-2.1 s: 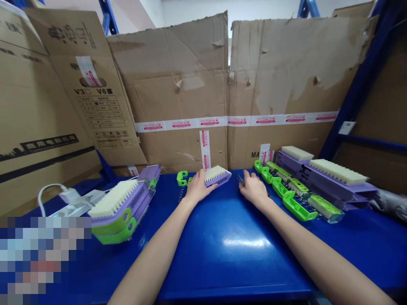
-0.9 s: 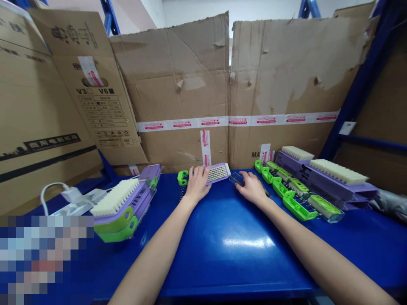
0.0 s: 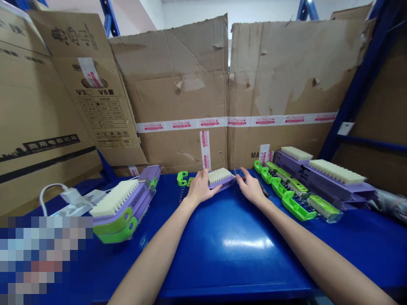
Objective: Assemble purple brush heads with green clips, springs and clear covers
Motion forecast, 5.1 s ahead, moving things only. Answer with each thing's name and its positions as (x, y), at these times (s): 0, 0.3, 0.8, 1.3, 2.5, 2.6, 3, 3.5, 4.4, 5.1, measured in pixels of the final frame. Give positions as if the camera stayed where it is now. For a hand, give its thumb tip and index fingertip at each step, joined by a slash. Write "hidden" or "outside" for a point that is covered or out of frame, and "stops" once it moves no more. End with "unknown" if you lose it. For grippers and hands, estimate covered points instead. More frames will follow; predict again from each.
purple brush head with white bristles: (220, 179) (225, 178) (221, 177) (217, 178) (220, 178) (220, 178) (215, 177) (210, 177) (207, 177) (205, 176)
small dark-handled screwdriver: (265, 192) hidden hidden hidden (254, 173) (254, 173) (251, 172) (247, 173) (236, 178) (237, 182)
white soap block: hidden hidden (235, 175) (233, 176) (232, 176) (231, 176) (227, 177) (226, 176) (227, 177) (229, 173)
left hand: (219, 185)/(211, 170) (221, 190)/(219, 179) (208, 185)/(220, 177) (214, 182)/(212, 170) (225, 186)/(219, 172) (224, 186)/(218, 172) (219, 184)/(214, 170) (228, 183)/(220, 168) (228, 176)/(227, 172) (230, 176)/(229, 171)
right hand: (237, 175)/(240, 168) (239, 173)/(240, 168) (239, 178)/(238, 171) (256, 189)/(253, 186) (263, 170)/(255, 170) (265, 169)/(256, 170) (259, 169)/(252, 170) (255, 171)/(249, 172) (239, 181)/(234, 178) (240, 185)/(240, 176)

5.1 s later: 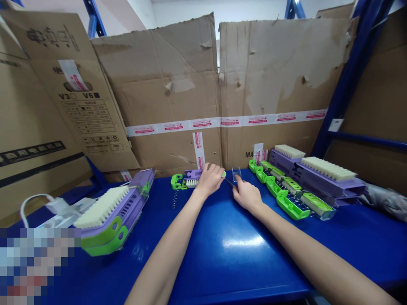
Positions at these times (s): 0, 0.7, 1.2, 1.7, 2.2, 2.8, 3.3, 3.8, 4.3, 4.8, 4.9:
purple brush head with white bristles: (200, 178) (198, 177) (204, 175) (204, 175) (204, 175) (204, 176) (204, 176) (208, 176) (209, 176) (213, 178) (214, 178)
small dark-handled screwdriver: (231, 183) (228, 191) stops
white soap block: (224, 175) (230, 172) (238, 164) (233, 172) stops
left hand: (224, 177)/(224, 172) (218, 188)/(227, 184) (210, 184)/(209, 172) (209, 185)/(209, 172) (209, 185)/(209, 172) (209, 185)/(210, 172) (205, 181)/(199, 169) (206, 185)/(204, 170) (204, 173)/(199, 175) (214, 187)/(204, 172) (215, 187)/(205, 172)
right hand: (235, 186)/(235, 176) (231, 171)/(231, 167) (237, 167)/(239, 163) (231, 172)/(234, 165) (237, 169)/(236, 168) (231, 173)/(234, 177) (236, 178)/(237, 171) stops

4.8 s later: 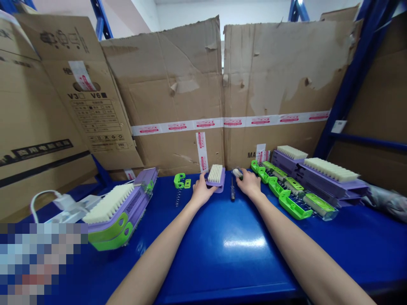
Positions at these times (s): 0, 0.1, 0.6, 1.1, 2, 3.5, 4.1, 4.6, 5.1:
purple brush head with white bristles: (216, 177) (217, 177) (222, 176) (220, 171) stops
clear plastic cover: (237, 174) (237, 174) (239, 162) (209, 182) (213, 184) (214, 182) (214, 183) (215, 183) (211, 178)
white soap block: (237, 173) (237, 173) (239, 162) (209, 182) (213, 184) (214, 182) (214, 183) (215, 183) (211, 178)
small flat green plate: (188, 183) (188, 183) hidden hidden (213, 180) (215, 179) (215, 180) (215, 180) (211, 176)
green plastic clip: (179, 180) (179, 180) (179, 180) (179, 180) (179, 180) (197, 177) stops
metal coil spring: (178, 198) (178, 198) (178, 198) (178, 198) hidden (198, 197) (207, 194) (200, 193) (200, 193)
left hand: (217, 186)/(207, 172) (218, 187)/(208, 171) (205, 184)/(197, 181) (200, 185)/(201, 184) (210, 182)/(215, 179) (199, 182)/(198, 178) (200, 182)/(196, 179) (199, 182)/(195, 179) (213, 184)/(212, 168)
right hand: (238, 177)/(240, 171) (238, 177)/(240, 171) (240, 167)/(244, 161) (209, 186)/(210, 178) (220, 188)/(216, 170) (217, 185)/(217, 172) (214, 188)/(216, 174) (214, 188)/(215, 174) (216, 181)/(214, 166)

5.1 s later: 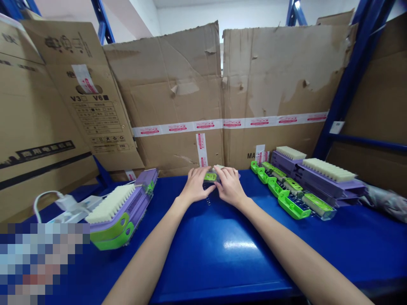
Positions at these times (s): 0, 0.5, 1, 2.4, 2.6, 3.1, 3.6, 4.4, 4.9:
clear plastic cover: (211, 179) (176, 171) hidden (163, 175) (162, 175) (161, 177) stops
white soap block: (211, 179) (176, 171) hidden hidden hidden hidden (161, 178) stops
small flat green plate: (211, 176) (176, 168) hidden (163, 174) (162, 173) (164, 174) (161, 176) stops
metal coil spring: (208, 201) (208, 201) (208, 201) (208, 201) (208, 201) (208, 201) (198, 201) hidden hidden
left hand: (213, 185)/(212, 168) (179, 171)/(175, 166) (173, 181)/(173, 179) (166, 183)/(167, 178) (167, 183)/(166, 176) (171, 177)/(168, 173) (209, 186)/(200, 181) (176, 176)/(178, 172) (177, 183)/(176, 181)

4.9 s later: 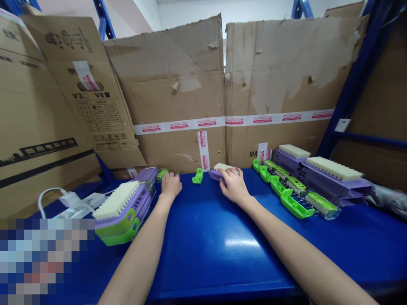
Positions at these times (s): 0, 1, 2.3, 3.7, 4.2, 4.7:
green plastic clip: (198, 176) (191, 171) (175, 172) stops
purple brush with green clip and clear cover: (148, 176) (148, 176) (148, 176) hidden (146, 174) (170, 157)
left hand: (178, 180)/(178, 179) (196, 181)/(196, 179) (178, 177)/(171, 169) unknown
right hand: (222, 179)/(218, 170) (222, 178)/(217, 171) (222, 178)/(221, 169) (229, 179)/(231, 167) stops

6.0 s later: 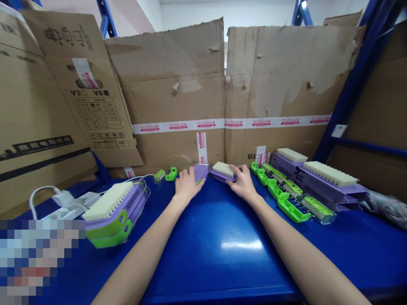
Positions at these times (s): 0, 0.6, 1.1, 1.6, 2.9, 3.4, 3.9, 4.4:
purple brush head with white bristles: (223, 173) (227, 176) (229, 172) (233, 165) (150, 166) (147, 170) (144, 174) (144, 174)
purple brush with green clip and clear cover: (198, 174) (193, 176) (193, 176) (193, 176) (193, 176) (193, 176) (193, 176) (206, 171)
left hand: (203, 178)/(192, 170) (218, 183)/(223, 167) (217, 172)/(229, 165) (224, 173)/(234, 157) (157, 169)/(141, 166) unknown
right hand: (228, 180)/(230, 166) (226, 183)/(227, 167) (239, 185)/(236, 166) (227, 172)/(241, 147) (225, 173)/(227, 165) (223, 175)/(225, 166) (229, 177)/(230, 168) (235, 179)/(234, 177)

